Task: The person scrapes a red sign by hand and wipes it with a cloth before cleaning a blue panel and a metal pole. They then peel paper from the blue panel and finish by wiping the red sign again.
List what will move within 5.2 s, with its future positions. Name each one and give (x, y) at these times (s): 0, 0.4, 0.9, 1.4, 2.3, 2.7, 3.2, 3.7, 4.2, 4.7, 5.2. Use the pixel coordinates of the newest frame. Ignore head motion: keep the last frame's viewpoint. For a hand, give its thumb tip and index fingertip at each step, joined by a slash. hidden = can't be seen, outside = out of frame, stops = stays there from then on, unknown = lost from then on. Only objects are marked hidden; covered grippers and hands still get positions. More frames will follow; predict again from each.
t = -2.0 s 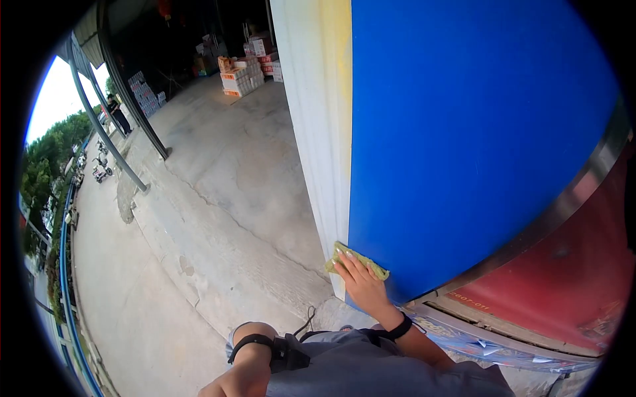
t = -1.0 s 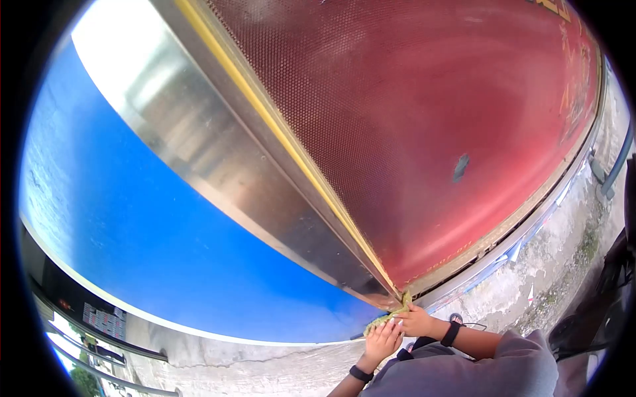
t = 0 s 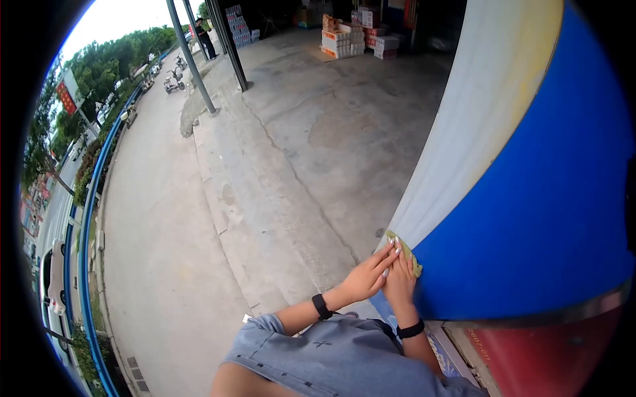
olive-green cleaning cloth: (405, 254) (411, 252) (471, 299) (473, 311) (458, 317) (478, 326) (479, 309) (460, 321) (379, 326) (219, 362) outside
left hand: (382, 275)/(396, 252) (406, 287)/(422, 265) (456, 335)/(477, 319) (461, 341)/(479, 334) (454, 349)/(472, 340) (471, 358)/(492, 346) (467, 343)/(488, 332) (445, 355)/(467, 341) (383, 362)/(390, 347) (252, 388)/(246, 386) outside
right hand: (384, 268)/(389, 247) (400, 276)/(406, 253) (467, 319)/(470, 300) (461, 333)/(461, 322) (447, 330)/(446, 323) (467, 337)/(469, 331) (463, 320)/(473, 318) (454, 332)/(454, 328) (394, 334)/(383, 321) (231, 378)/(206, 344) outside

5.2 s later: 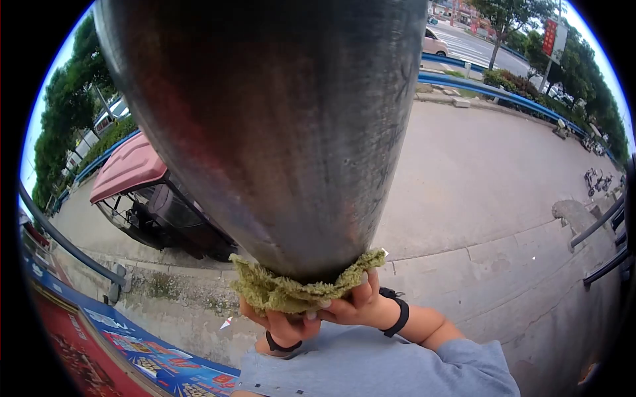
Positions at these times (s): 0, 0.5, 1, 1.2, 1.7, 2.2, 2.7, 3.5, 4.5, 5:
olive-green cleaning cloth: (303, 291) (345, 295) (345, 293) (333, 292) hidden hidden hidden hidden hidden hidden
left hand: (313, 310)/(284, 284) (356, 307)/(326, 298) (353, 307)/(326, 303) unknown
right hand: (307, 309)/(304, 298) (340, 307)/(348, 281) (340, 305)/(352, 271) (337, 309)/(344, 283) outside outside outside outside outside outside

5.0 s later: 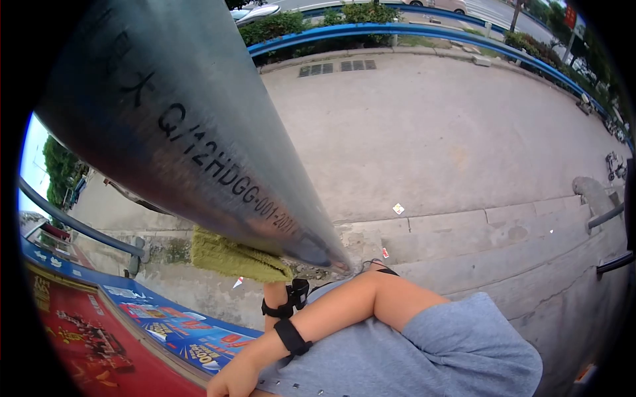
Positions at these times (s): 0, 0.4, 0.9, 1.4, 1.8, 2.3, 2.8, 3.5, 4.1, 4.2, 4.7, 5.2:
olive-green cleaning cloth: hidden hidden hidden (282, 227) (325, 208) (338, 214) (351, 221) (337, 228) (319, 222) (317, 222) (316, 214) (255, 242)
right hand: outside outside outside (295, 262)/(271, 252) (318, 242)/(312, 204) (327, 221)/(319, 217) (305, 251)/(328, 188) (313, 252)/(333, 202) (310, 250)/(316, 193) (312, 249)/(316, 194) (326, 246)/(320, 192) (291, 260)/(260, 253)

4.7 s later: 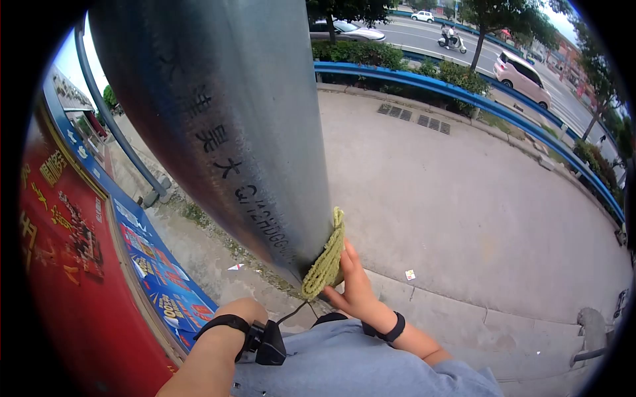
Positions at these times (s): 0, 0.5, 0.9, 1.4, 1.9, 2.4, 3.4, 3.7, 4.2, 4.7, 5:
olive-green cleaning cloth: (326, 260) (267, 266) (304, 289) (290, 280) (325, 288) (336, 286) (338, 294) (308, 300) (297, 295) (262, 266) (269, 295)
left hand: outside (254, 338)/(191, 249) (311, 318)/(314, 311) (303, 319)/(271, 286) (331, 317)/(332, 306) (354, 302)/(364, 282) (349, 317)/(362, 300) (300, 310)/(292, 301) (303, 306)/(293, 296) (267, 269)/(256, 258) (275, 310)/(272, 302)
right hand: (321, 287)/(337, 245) (287, 287)/(266, 273) (318, 307)/(303, 301) (293, 302)/(282, 289) (331, 310)/(320, 301) (346, 300)/(345, 278) (349, 305)/(345, 294) (319, 309)/(307, 291) (315, 310)/(297, 304) (275, 308)/(251, 295) (273, 316)/(248, 310)

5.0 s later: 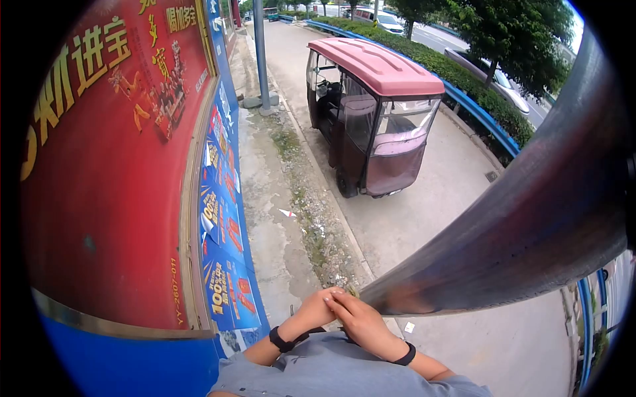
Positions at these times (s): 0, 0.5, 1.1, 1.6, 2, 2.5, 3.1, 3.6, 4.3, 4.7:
olive-green cleaning cloth: (352, 292) (192, 282) (137, 335) (178, 332) (171, 338) (144, 357) outside outside outside outside
left hand: (341, 303)/(342, 295) (198, 301)/(191, 288) (156, 342)/(147, 334) (190, 319)/(178, 312) (192, 327)/(180, 321) (183, 388)/(166, 378) outside outside outside outside
right hand: (345, 314)/(331, 296) (215, 292)/(194, 272) (155, 337)/(132, 323) (203, 328)/(189, 322) (184, 341)/(167, 327) (157, 376)/(131, 345) outside outside outside outside

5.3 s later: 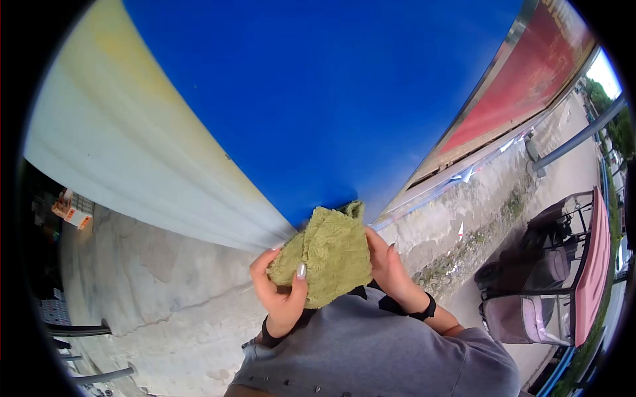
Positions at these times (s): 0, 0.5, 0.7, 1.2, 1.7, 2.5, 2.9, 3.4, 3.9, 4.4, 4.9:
olive-green cleaning cloth: (323, 254) (345, 256) (348, 249) (343, 253) (323, 238) (346, 239) (345, 243) (345, 241) (346, 286) (342, 312) (333, 311)
left hand: (301, 271)/(275, 250) (334, 247)/(328, 222) (323, 246)/(311, 217) (328, 275)/(308, 234) (331, 289)/(323, 291) (356, 268)/(350, 270) (216, 291)/(229, 297) (214, 295)/(231, 302) (254, 329)/(255, 325) (342, 346)/(321, 323) (339, 345)/(320, 326)
right hand: (383, 246)/(357, 224) (359, 267)/(356, 260) (375, 276)/(378, 267) (384, 272)/(382, 248) (367, 271)/(369, 272) (362, 245)/(358, 234) (363, 244)/(357, 236) (364, 242)/(355, 232) (366, 267)/(353, 258) (325, 320)/(343, 307) (320, 326)/(350, 313)

